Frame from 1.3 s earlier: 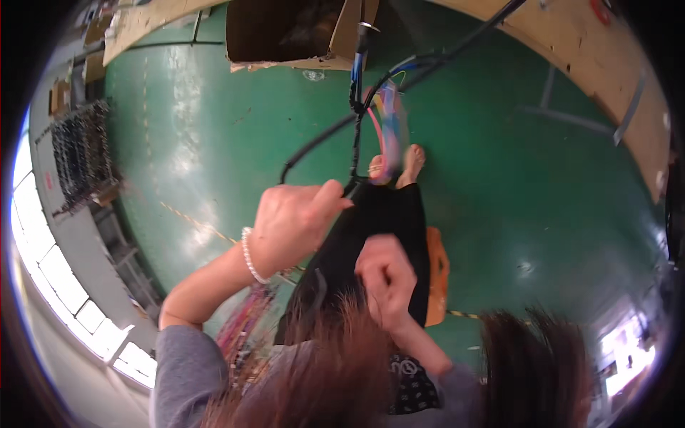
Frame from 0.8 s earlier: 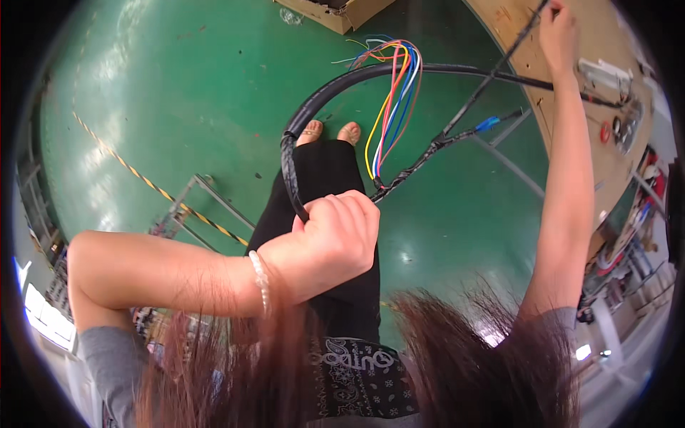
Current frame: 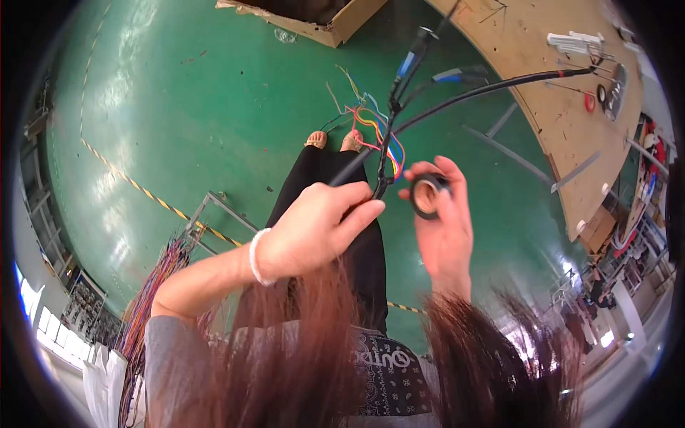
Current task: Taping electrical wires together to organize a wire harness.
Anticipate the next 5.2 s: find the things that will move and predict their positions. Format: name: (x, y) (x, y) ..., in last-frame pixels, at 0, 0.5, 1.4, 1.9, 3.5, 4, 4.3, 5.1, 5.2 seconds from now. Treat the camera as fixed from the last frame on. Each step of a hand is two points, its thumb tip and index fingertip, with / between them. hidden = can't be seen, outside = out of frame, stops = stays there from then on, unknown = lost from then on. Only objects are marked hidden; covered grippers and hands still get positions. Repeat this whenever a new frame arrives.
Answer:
black wire harness with colored wires: (383, 182) (393, 195) (390, 192) (394, 197) (392, 193) (379, 190) (378, 182) (383, 190) (383, 192)
black electrical tape roll: (429, 196) (416, 200) (387, 210) (399, 219) (397, 153) (366, 170) (387, 218) (358, 173) (359, 177)
left hand: (381, 211)/(362, 217) (388, 225)/(393, 258) (362, 227)/(349, 226) (356, 221)/(346, 209) (373, 219)/(370, 203) (364, 208)/(355, 210) (343, 197)/(350, 192) (363, 207)/(364, 203) (362, 204)/(364, 209)
right hand: (454, 188)/(440, 162) (386, 205)/(371, 179) (440, 252)/(370, 189) (462, 247)/(383, 197) (394, 205)/(397, 185) (352, 206)/(364, 179) (377, 254)/(387, 217) (416, 199)/(373, 168) (426, 185)/(390, 132)

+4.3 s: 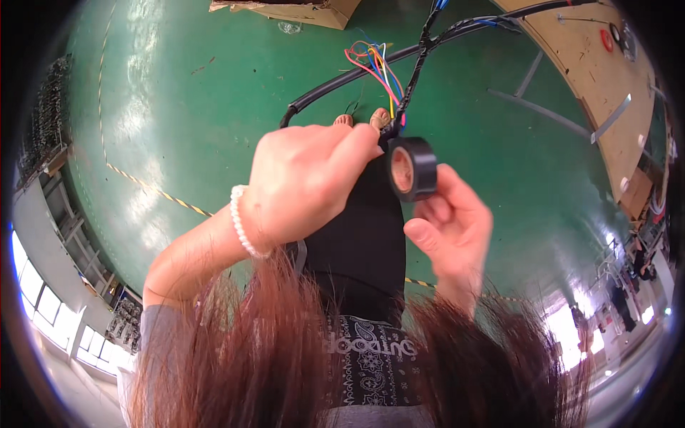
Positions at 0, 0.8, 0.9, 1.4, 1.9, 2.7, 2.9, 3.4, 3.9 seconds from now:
black wire harness with colored wires: (394, 126) (399, 131) (399, 131) (391, 135) (379, 107) (358, 47) (402, 46) (334, 44) (390, 204)
black electrical tape roll: (412, 168) (368, 116) (368, 118) (396, 153) (524, 71) outside outside outside hidden
left hand: (357, 150)/(362, 141) (378, 152)/(381, 151) (374, 147)/(381, 156) (362, 149)/(352, 144) (364, 136)/(359, 131) (380, 43)/(374, 68) (404, 46)/(398, 73) (250, 112)/(261, 135) (384, 148)/(381, 139)
right hand: (406, 213)/(412, 166) (440, 134)/(386, 112) (450, 118)/(400, 74) (376, 149)/(374, 125) (519, 57)/(539, 44) unknown

